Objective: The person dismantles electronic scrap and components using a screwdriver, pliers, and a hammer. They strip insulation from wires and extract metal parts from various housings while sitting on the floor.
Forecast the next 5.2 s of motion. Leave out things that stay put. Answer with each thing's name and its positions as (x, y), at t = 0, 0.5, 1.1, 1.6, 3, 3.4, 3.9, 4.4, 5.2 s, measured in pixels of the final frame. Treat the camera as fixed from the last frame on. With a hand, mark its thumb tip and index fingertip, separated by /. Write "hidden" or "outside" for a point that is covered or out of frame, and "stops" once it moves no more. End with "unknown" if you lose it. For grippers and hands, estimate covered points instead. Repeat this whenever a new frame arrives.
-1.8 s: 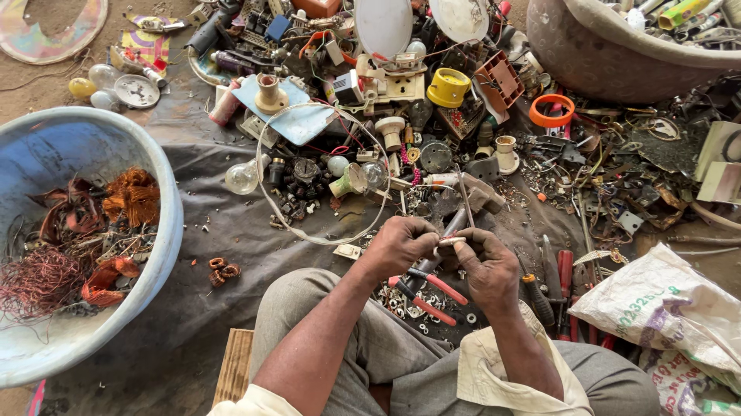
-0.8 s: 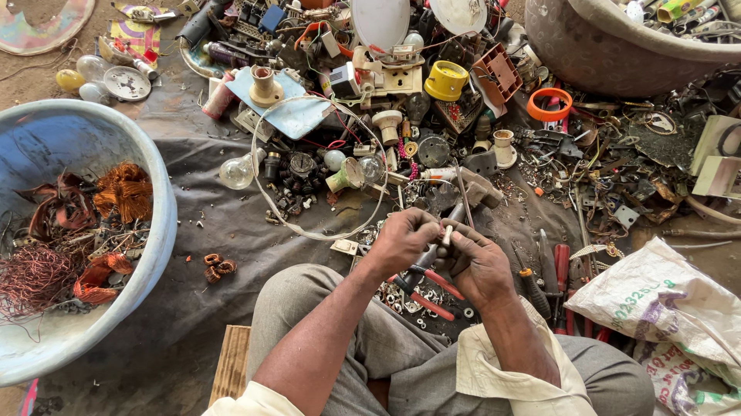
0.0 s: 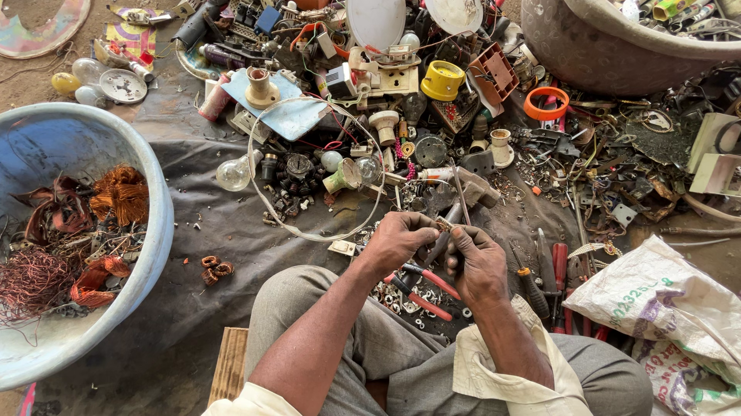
small white electrical component: (445, 225) (449, 230) (426, 212) (426, 215) (422, 216) (444, 223) (468, 233) (445, 226) hidden
steel hammer: (452, 216) (452, 216) (452, 216) (450, 224) (471, 213) stops
left hand: (436, 232)/(440, 233) (439, 228)/(441, 233) (424, 208)/(425, 218) (423, 214)/(418, 213) (419, 216)/(419, 219) (438, 228)/(438, 233) (455, 241)/(458, 245) (442, 230)/(440, 233) (426, 219)/(420, 212)
right hand: (459, 231)/(453, 231) (456, 230)/(450, 236) (449, 242)/(447, 239) (428, 254)/(425, 262) (426, 274)/(436, 255) (445, 232)/(441, 221) (482, 217)/(470, 226) (449, 221)/(438, 215) (445, 230)/(448, 215)

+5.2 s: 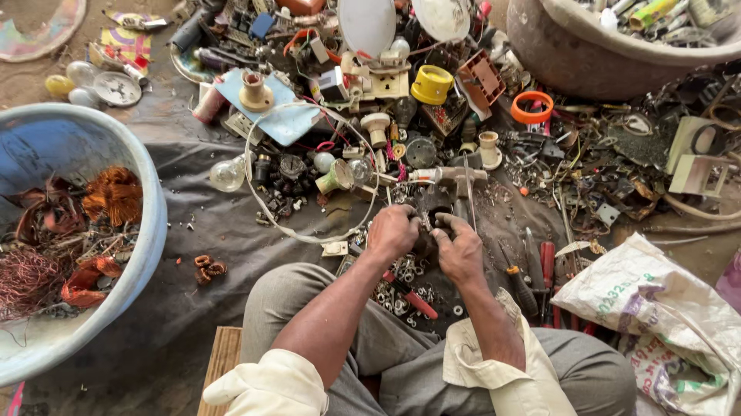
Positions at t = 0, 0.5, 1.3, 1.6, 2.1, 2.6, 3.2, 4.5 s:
red-handled pliers: (404, 291) (404, 291) (397, 291) (409, 287) (414, 308) (425, 309) stops
left hand: (418, 219)/(412, 212) (371, 186)/(370, 198) (379, 241)/(379, 241) (379, 237)/(380, 237) (380, 238)/(379, 242) (380, 228)/(383, 220) (417, 214)/(418, 215) (414, 223)/(415, 217)
right hand: (436, 230)/(440, 215) (423, 252)/(427, 248) (395, 308)/(416, 312) (400, 313)/(410, 310) (431, 332)/(444, 327) (505, 287)/(505, 283) (519, 245)/(524, 232) (451, 207)/(464, 190)

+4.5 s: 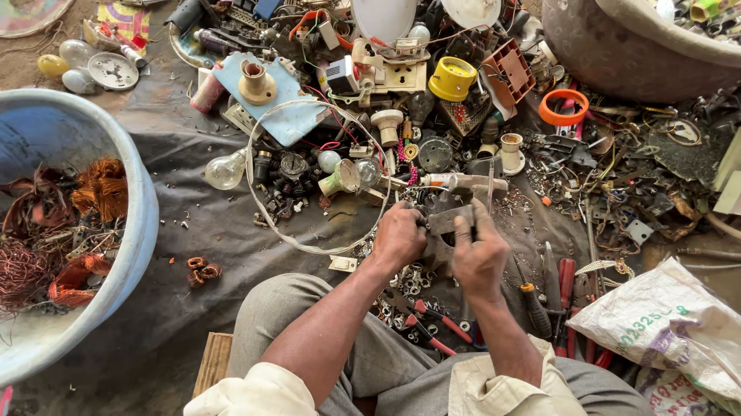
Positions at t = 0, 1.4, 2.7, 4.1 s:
flat dark metal plate: (449, 220) (442, 222) (443, 222) (464, 228)
small metal core with copper winding and wire: (417, 216) (420, 214) (425, 213) (437, 224)
left hand: (419, 229)/(421, 223) (413, 229)/(416, 235) (415, 229)/(414, 231) (447, 237)/(444, 223)
right hand: (461, 218)/(476, 199) (445, 224)/(459, 203) (444, 230)/(461, 202) (459, 252)/(442, 210)

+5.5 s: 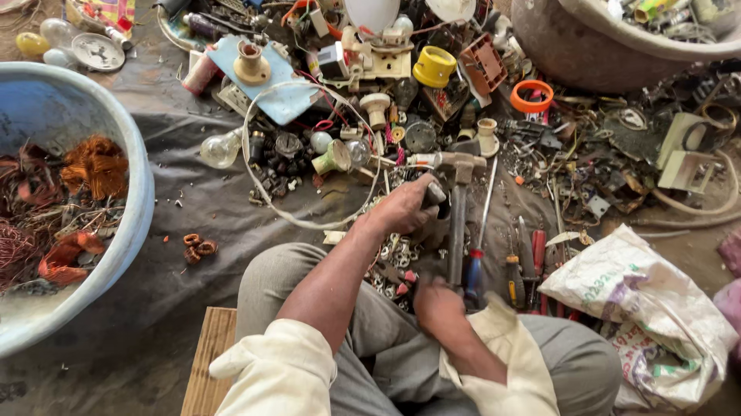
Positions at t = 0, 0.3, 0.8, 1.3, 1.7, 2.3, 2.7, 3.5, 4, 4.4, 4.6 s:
steel hammer: (459, 208) (459, 208) (459, 208) (463, 201) (496, 212) (632, 268) (477, 238) (477, 207) (479, 217) stops
red-handled pliers: (408, 283) (417, 299) (507, 216) (493, 265) stops
small metal core with copper winding and wire: (434, 194) (433, 194) (433, 197) (436, 200) (434, 202) (430, 201) (424, 201) (374, 163) (401, 185) (398, 188) (402, 193)
left hand: (437, 211)/(433, 193) (435, 210)/(431, 191) (435, 211)/(434, 195) (438, 215)/(438, 197) (433, 219)/(436, 195) (431, 221)/(430, 199) (434, 216)/(432, 194) (392, 170)/(390, 162) (400, 201)/(406, 176) (397, 198)/(403, 183) (401, 200)/(405, 186)
right hand: (422, 298)/(425, 286) (437, 322)/(444, 298) (487, 234)/(509, 228) (450, 228)/(461, 222) (472, 238)/(479, 229) (528, 299)/(542, 281) (469, 282)/(480, 257) (466, 222)/(462, 230) (435, 224)/(440, 211) (416, 219)/(419, 205) (410, 213)/(417, 199)

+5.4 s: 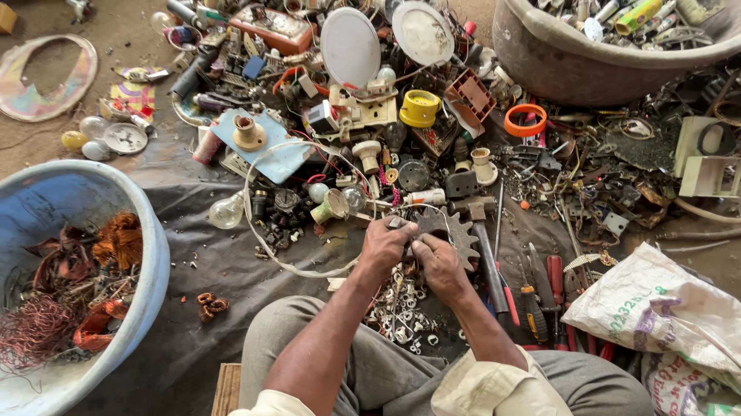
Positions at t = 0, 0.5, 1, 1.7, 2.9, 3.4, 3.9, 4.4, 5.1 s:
small metal core with copper winding and wire: (399, 225) (402, 227) (405, 226) (415, 223) (428, 239) (420, 230) stops
left hand: (415, 226)/(414, 231) (411, 232)/(411, 235) (416, 225)/(404, 228) (420, 231)/(437, 217) (433, 237)/(439, 227) (428, 236)/(429, 231) (427, 245)/(428, 235) (431, 239)/(434, 224) (432, 237)/(431, 227)
right hand: (416, 241)/(412, 255) (423, 249)/(420, 251) (428, 250)/(432, 251) (427, 247)/(431, 247) (430, 255)/(433, 255) (489, 259)/(504, 252) (487, 263)/(494, 266) (470, 297)/(476, 312) (481, 298)/(487, 321)

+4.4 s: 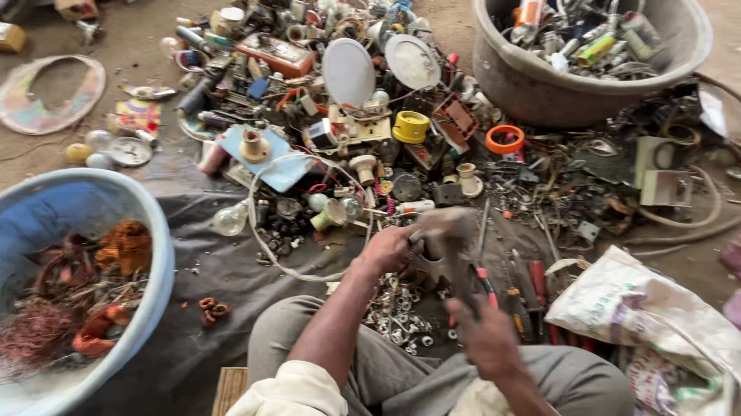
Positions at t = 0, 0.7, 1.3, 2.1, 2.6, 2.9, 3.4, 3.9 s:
steel hammer: (457, 260) (463, 267) (480, 273) (471, 260) stops
small metal core with copper winding and wire: (415, 237) (412, 236) (343, 198) (384, 230) (374, 220) (380, 212) stops
left hand: (417, 246)/(420, 233) (418, 245)/(417, 236) (366, 211)/(367, 215) (392, 243)/(391, 244) (392, 230)/(393, 228) (389, 216)/(388, 214) (396, 209)/(395, 212) (395, 210)/(396, 215)
right hand: (454, 298)/(459, 314) (463, 302)/(467, 325) (468, 285)/(468, 289) (452, 272)/(460, 252) (441, 262)/(435, 260) (449, 242)/(449, 240) (455, 236)/(451, 233) (448, 260)/(443, 255)

